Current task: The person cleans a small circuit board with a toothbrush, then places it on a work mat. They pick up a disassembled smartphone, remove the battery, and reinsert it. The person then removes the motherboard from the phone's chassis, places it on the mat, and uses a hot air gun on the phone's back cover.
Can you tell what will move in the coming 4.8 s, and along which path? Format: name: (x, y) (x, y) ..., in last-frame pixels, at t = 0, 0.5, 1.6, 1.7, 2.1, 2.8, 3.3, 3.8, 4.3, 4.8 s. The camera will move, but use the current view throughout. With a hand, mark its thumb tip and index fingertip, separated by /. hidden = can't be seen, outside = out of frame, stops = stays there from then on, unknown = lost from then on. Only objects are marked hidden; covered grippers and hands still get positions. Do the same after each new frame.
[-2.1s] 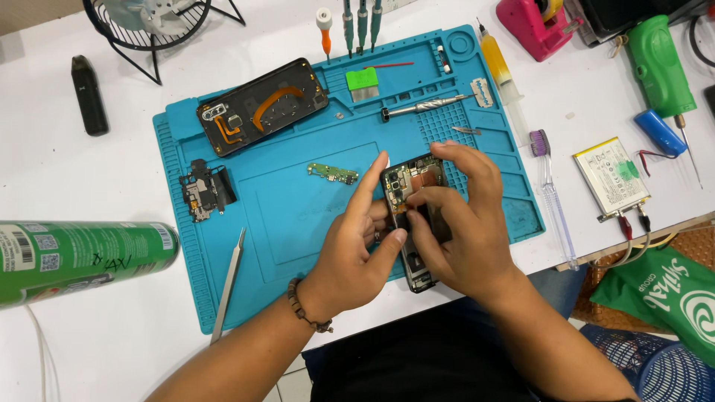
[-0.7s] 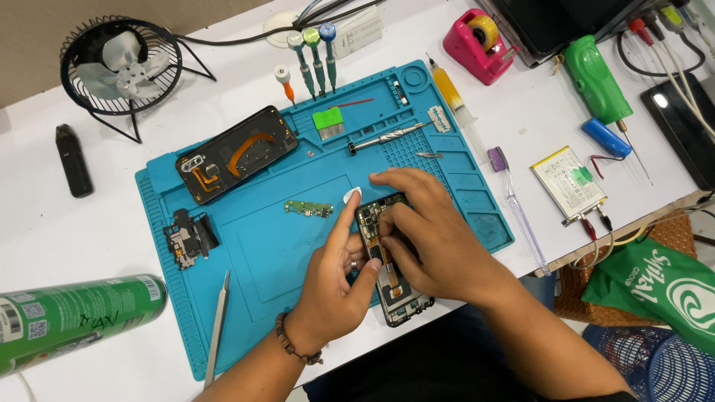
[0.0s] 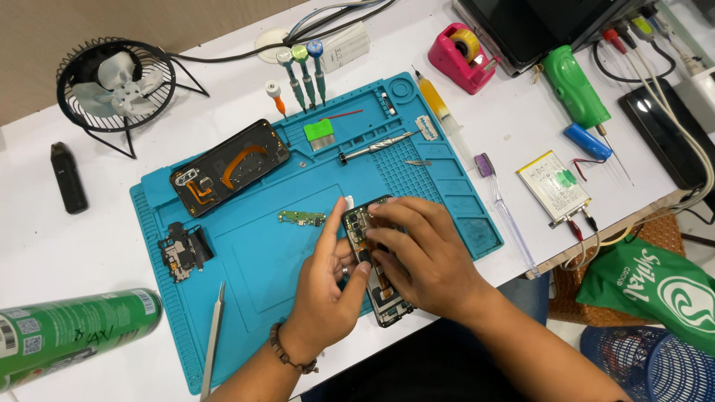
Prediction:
smartphone chassis with screen: (381, 261) (380, 260) (375, 264) (375, 263) (367, 248) (360, 236) (349, 226) stops
phone motherboard with copper shield: (361, 224) (368, 218) (366, 222) (364, 221) (352, 208) (339, 203) (321, 197) (318, 197) (321, 199) (324, 201)
left hand: (367, 262)/(340, 196) (367, 261)/(336, 196) (387, 272)/(344, 198) (387, 273)/(341, 197) (379, 265)/(322, 193) (372, 259)/(305, 192) (366, 255)/(284, 191) (364, 253)/(294, 194) (364, 253)/(293, 195) (362, 253)/(299, 194)
right hand: (377, 246)/(372, 237) (383, 253)/(387, 256) (390, 288)/(386, 289) (391, 287)/(386, 285) (400, 274)/(399, 247) (407, 249)/(406, 227) (384, 268)/(385, 255) (363, 291)/(376, 259) (362, 286)/(373, 257) (364, 286)/(371, 257)

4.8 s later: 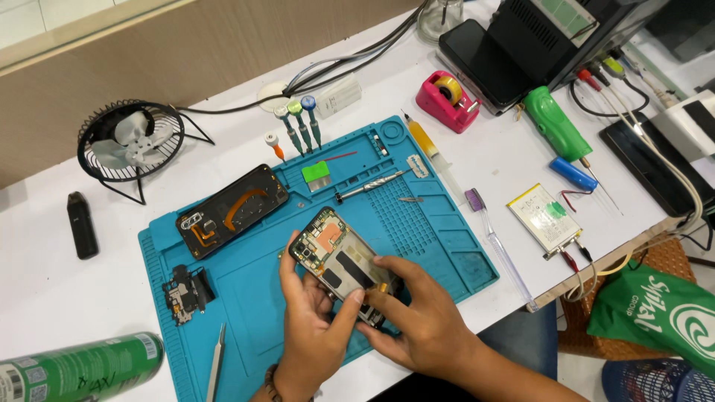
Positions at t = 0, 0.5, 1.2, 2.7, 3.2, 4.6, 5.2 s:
smartphone chassis with screen: (347, 266) (348, 265) (346, 264) (347, 265) (346, 264) (369, 280) (379, 277)
left hand: (356, 289)/(296, 232) (346, 283)/(296, 231) (353, 283)/(295, 230) (356, 286)/(296, 230) (348, 282)/(297, 234) (329, 275)/(322, 248) (320, 273)/(332, 263)
right hand: (360, 322)/(365, 293) (360, 325)/(370, 294) (355, 325)/(366, 293) (354, 326)/(364, 292) (360, 321)/(366, 294) (434, 311)/(399, 291) (423, 275)/(422, 252)

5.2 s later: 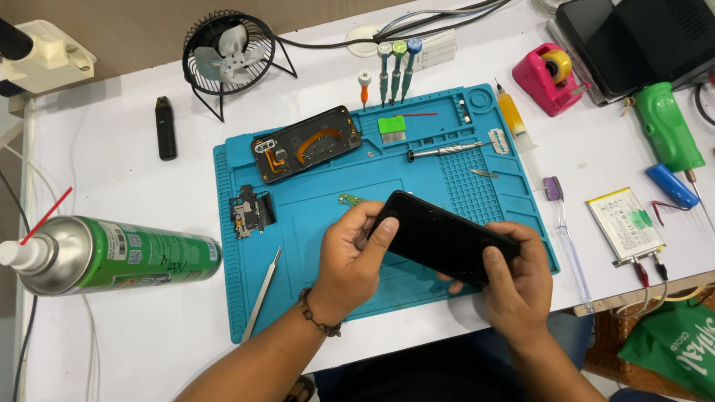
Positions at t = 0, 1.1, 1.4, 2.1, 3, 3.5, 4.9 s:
smartphone chassis with screen: (445, 240) (443, 247) (450, 246) (454, 244) (455, 245) (457, 245) (461, 247)
left hand: (392, 220)/(402, 215) (393, 223)/(400, 218) (404, 226)/(408, 220) (411, 233)/(407, 208) (429, 257)/(418, 195) (424, 270)/(421, 200) (427, 277)/(427, 212)
right hand: (489, 249)/(491, 227) (455, 286)/(468, 228) (467, 278)/(474, 231) (472, 273)/(474, 235) (472, 272)/(473, 236) (477, 272)/(475, 235) (486, 274)/(478, 233)

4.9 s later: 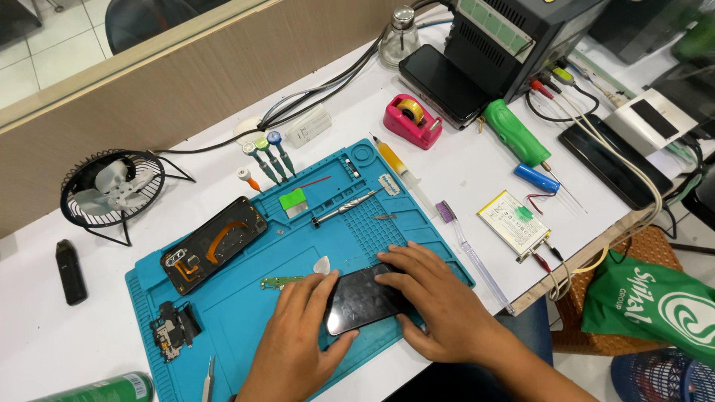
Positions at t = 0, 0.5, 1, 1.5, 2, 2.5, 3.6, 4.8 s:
right hand: (400, 316)/(378, 281) (401, 315)/(378, 282) (400, 316)/(378, 283) (399, 317)/(378, 284) (400, 318)/(379, 284) (402, 318)/(379, 286) (404, 322)/(392, 288) outside

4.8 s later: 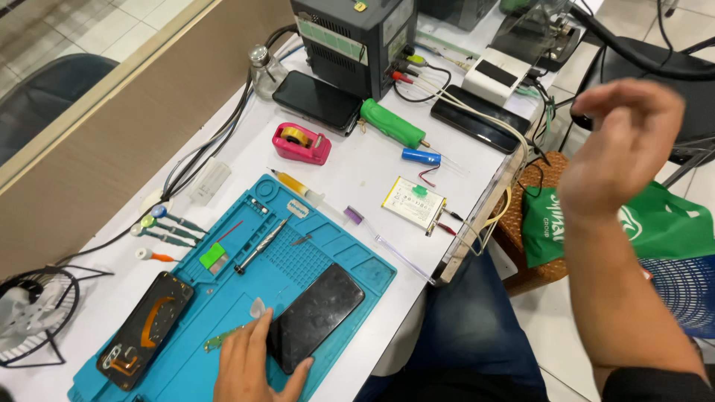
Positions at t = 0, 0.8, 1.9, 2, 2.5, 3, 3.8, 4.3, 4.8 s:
smartphone chassis with screen: (315, 318) (312, 329) (306, 262) (306, 270) (302, 293) stops
phone motherboard with copper shield: hidden hidden (281, 345) (281, 345) (258, 345) (266, 354) (296, 329) (288, 331) (297, 327)
left hand: (309, 356)/(269, 306) (303, 352)/(267, 313) (302, 358)/(266, 333) (302, 359)/(267, 335) (261, 353)/(254, 336) (256, 357)/(272, 359) (286, 350)/(288, 332) (291, 347)/(297, 330) (294, 350)/(297, 330)

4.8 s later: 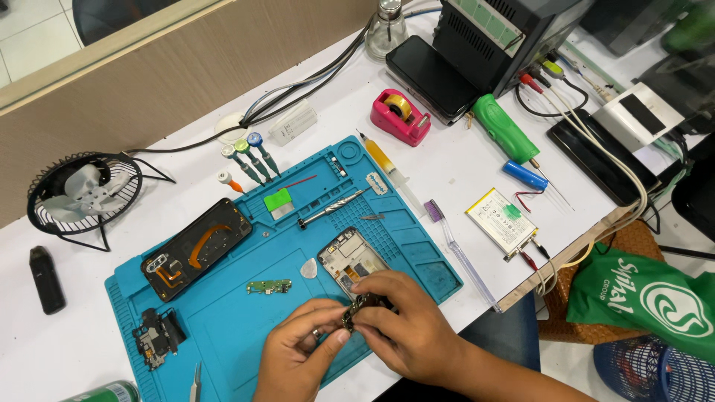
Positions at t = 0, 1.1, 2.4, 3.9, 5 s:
phone motherboard with copper shield: (362, 307) (367, 301) (350, 304) (344, 304) (342, 303)
left hand: (347, 327)/(353, 308) (344, 327)/(350, 309) (339, 325)/(345, 314) (338, 315)/(338, 307) (333, 313)/(338, 303)
right hand: (356, 323)/(357, 316) (365, 316)/(359, 307) (351, 312)/(350, 308) (347, 305)/(343, 299) (347, 303)/(344, 303)

